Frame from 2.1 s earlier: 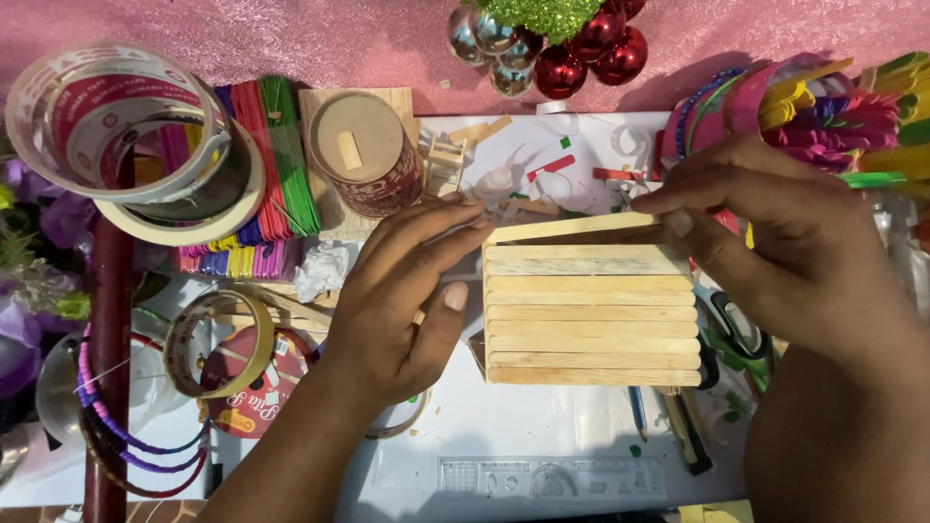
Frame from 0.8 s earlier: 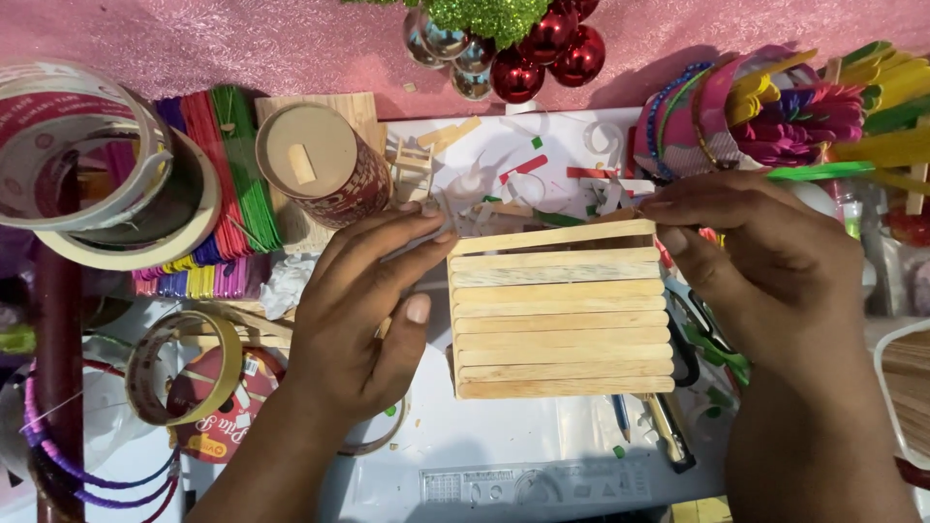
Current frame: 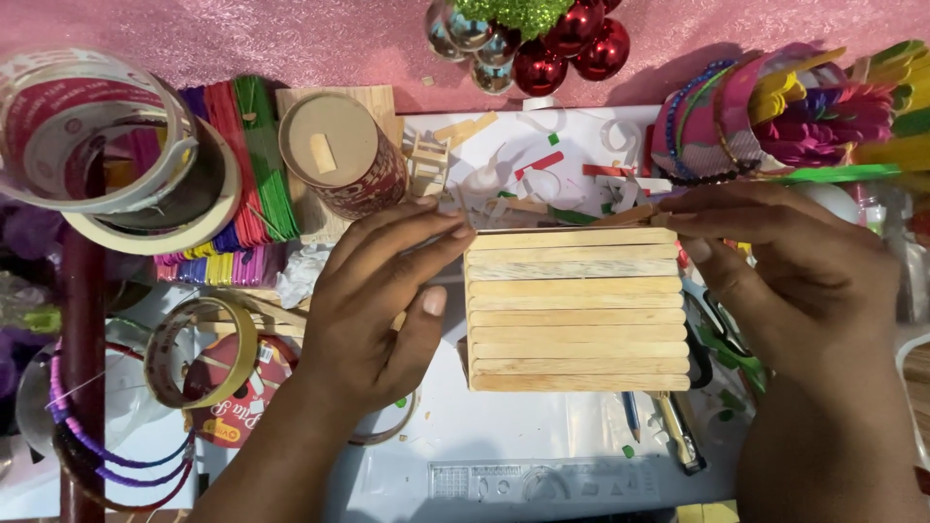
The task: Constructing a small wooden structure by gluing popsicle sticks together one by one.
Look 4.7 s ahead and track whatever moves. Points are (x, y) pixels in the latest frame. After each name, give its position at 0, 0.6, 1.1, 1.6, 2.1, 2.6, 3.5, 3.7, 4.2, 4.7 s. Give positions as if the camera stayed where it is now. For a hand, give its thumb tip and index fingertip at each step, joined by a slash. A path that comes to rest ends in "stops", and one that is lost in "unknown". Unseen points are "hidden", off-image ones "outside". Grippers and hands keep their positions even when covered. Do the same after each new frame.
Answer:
popsicle stick house structure: (575, 314) (575, 314) (575, 314) (575, 314) (574, 318) (562, 321) (540, 324) (550, 318) (561, 307) (567, 310)
plain wooden popsicle stick: (573, 238) (572, 237) (572, 236) (500, 334) stops
left hand: (429, 289)/(464, 235) (433, 287)/(464, 234) (436, 288)/(464, 234) (441, 275)/(464, 200) (425, 281)/(460, 208) (394, 312)/(443, 236) (377, 434)/(414, 323) (394, 461)/(434, 347) (424, 469)/(458, 368) (433, 319)/(449, 254)
right hand: (693, 242)/(679, 226) (689, 243)/(676, 231) (689, 240)/(679, 229) (698, 385)/(694, 354) (634, 386)/(656, 375) (643, 356)/(647, 344) (643, 290)/(631, 276) (650, 271)/(632, 258) (623, 237)/(614, 219) (703, 258)/(690, 240)

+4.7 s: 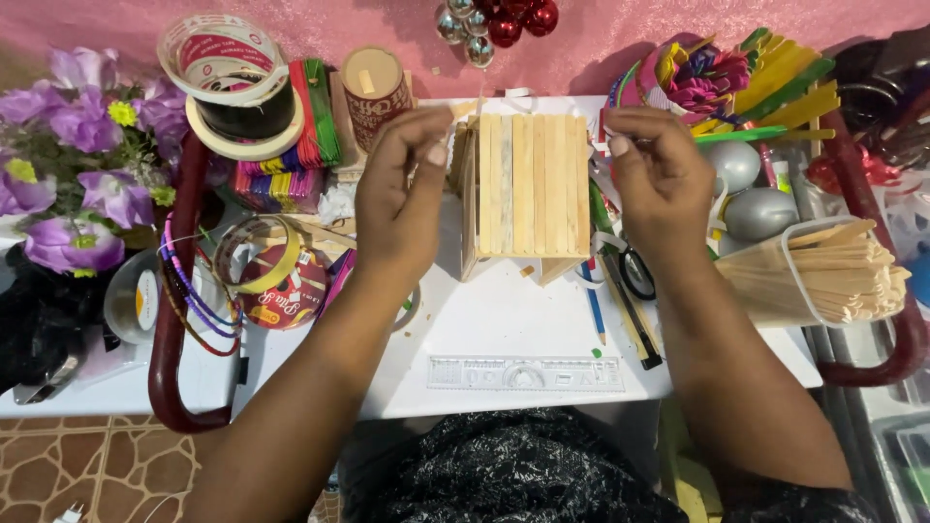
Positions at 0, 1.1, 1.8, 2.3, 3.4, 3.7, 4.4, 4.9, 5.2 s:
left hand: (437, 148)/(448, 117) (456, 157)/(453, 107) (432, 156)/(440, 123) (470, 174)/(473, 157) (476, 257)/(461, 234) (475, 253)/(464, 235) stops
right hand: (620, 137)/(610, 125) (858, 242)/(871, 225) (870, 266)/(880, 280) unknown

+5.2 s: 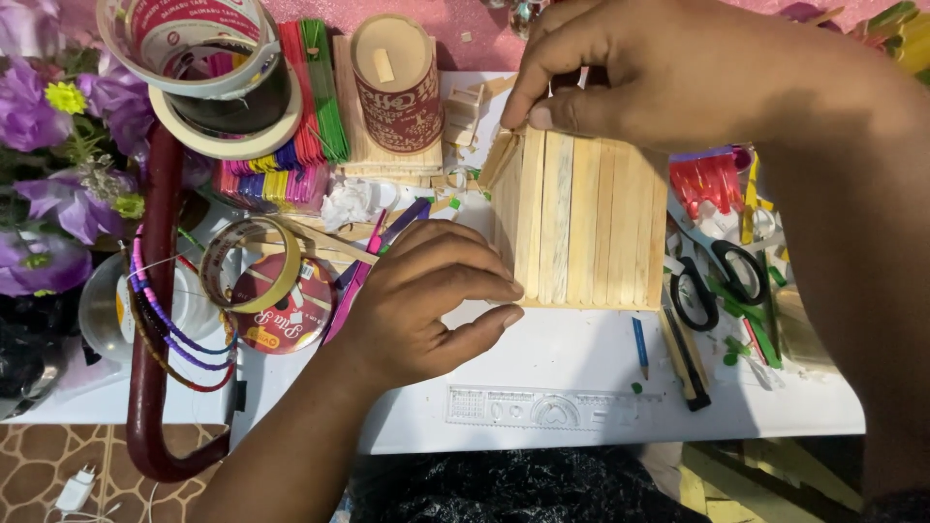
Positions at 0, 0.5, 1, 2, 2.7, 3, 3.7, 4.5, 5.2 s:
left hand: (520, 304)/(512, 291) (519, 305)/(513, 274) (519, 304)/(514, 275) (517, 303)/(516, 278) (475, 274)/(477, 226) (464, 220)/(456, 127) (495, 213)/(487, 104) (533, 241)/(490, 114) (542, 245)/(507, 126)
right hand: (542, 114)/(506, 124) (561, 111)/(524, 102) (554, 115)/(527, 103) (540, 117)/(529, 112) (624, 14)/(609, 36) (847, 74)/(809, 17) (788, 242)/(749, 124) (756, 248)/(712, 134) (747, 252)/(708, 133)

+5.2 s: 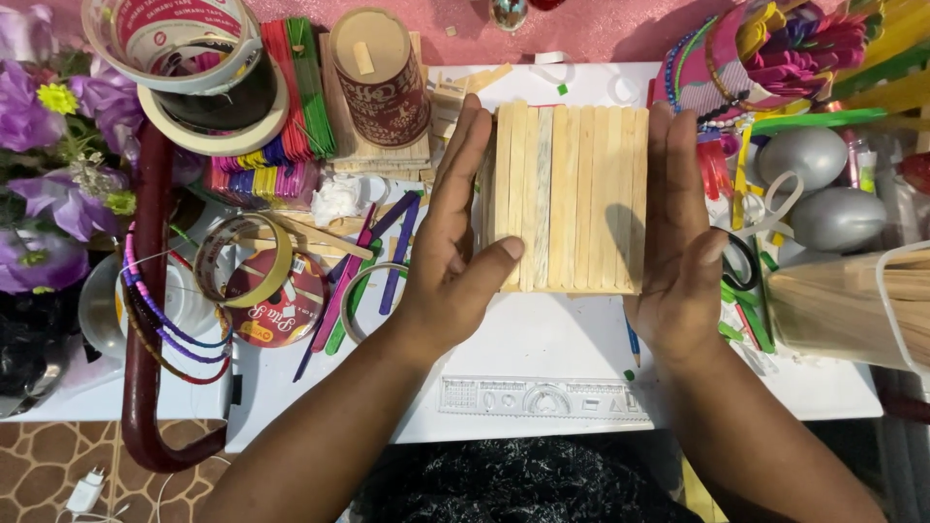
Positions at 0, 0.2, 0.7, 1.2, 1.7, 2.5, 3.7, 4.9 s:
left hand: (519, 235)/(482, 120) (520, 236)/(486, 122) (517, 233)/(487, 122) (510, 229)/(480, 122) (504, 231)/(480, 121) (507, 233)/(488, 123) (503, 230)/(471, 126) (471, 219)/(449, 218)
right hand: (716, 236)/(681, 121) (713, 236)/(679, 122) (713, 238)/(678, 120) (595, 122)/(588, 105) (519, 109)/(516, 93) (517, 111)/(520, 108) (544, 119)/(532, 115) (499, 308)/(519, 309)

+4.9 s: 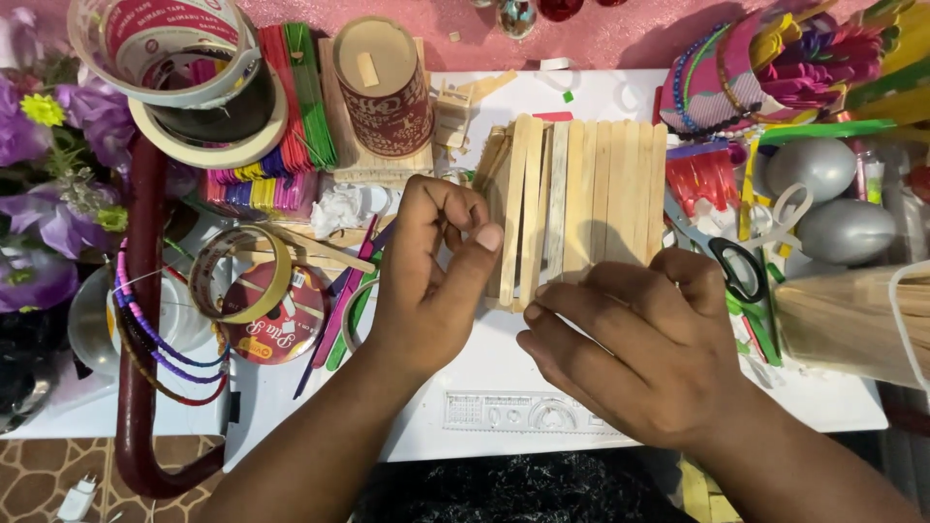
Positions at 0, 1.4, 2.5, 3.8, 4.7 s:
plain wooden popsicle stick: (532, 212) (529, 215) (779, 294) (712, 289) (707, 285)
plain wooden popsicle stick: (514, 211) (514, 210) (472, 197) (539, 202) (547, 208)
left hand: (490, 233)/(466, 232) (507, 240)/(486, 237) (470, 223)/(499, 221) (527, 229)/(550, 219) (536, 230)/(562, 229)
right hand: (520, 326)/(541, 327) (534, 319)/(538, 327) (841, 357)/(785, 334) (707, 386)/(710, 375) (703, 377)/(706, 367)

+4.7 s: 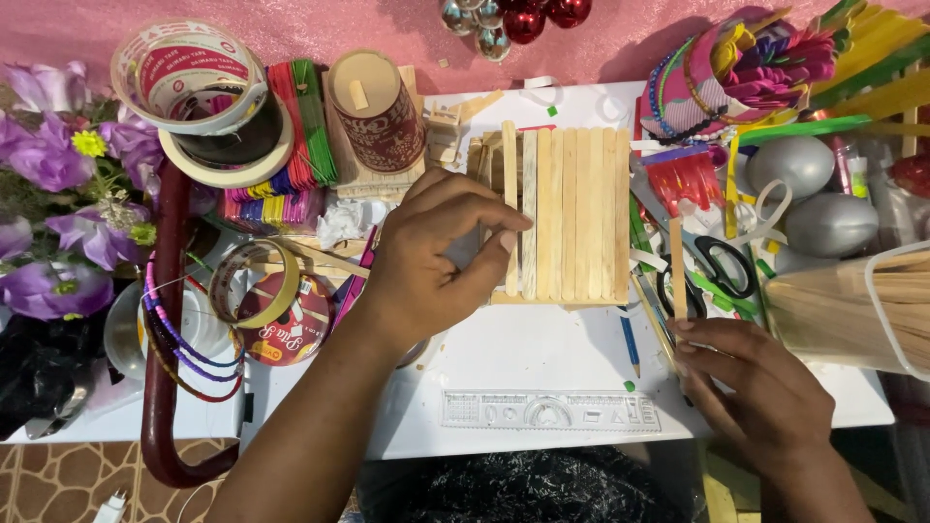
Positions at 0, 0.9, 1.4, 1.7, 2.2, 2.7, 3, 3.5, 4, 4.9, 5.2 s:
plain wooden popsicle stick: (679, 279) (652, 273) (680, 256) (705, 273) (727, 176) (692, 208) (671, 203) (667, 207) (649, 217) stops
left hand: (504, 230)/(524, 227) (507, 236)/(519, 225) (496, 229)/(505, 217) (484, 215)/(495, 179) (493, 210)/(510, 157) (506, 163)/(519, 102) (498, 161)/(513, 119) (505, 152)/(517, 127) (510, 160)/(522, 132) (500, 210)/(505, 132) (498, 211)/(506, 131)
right hand: (680, 367)/(681, 357) (657, 361)/(655, 341) (697, 322)/(692, 296) (702, 314)/(702, 262) (730, 227)/(715, 209) (703, 225)/(698, 216) (683, 232)/(679, 217) (677, 237)/(675, 222) (659, 243)/(658, 223) (633, 247)/(627, 226) (635, 244)/(638, 226)

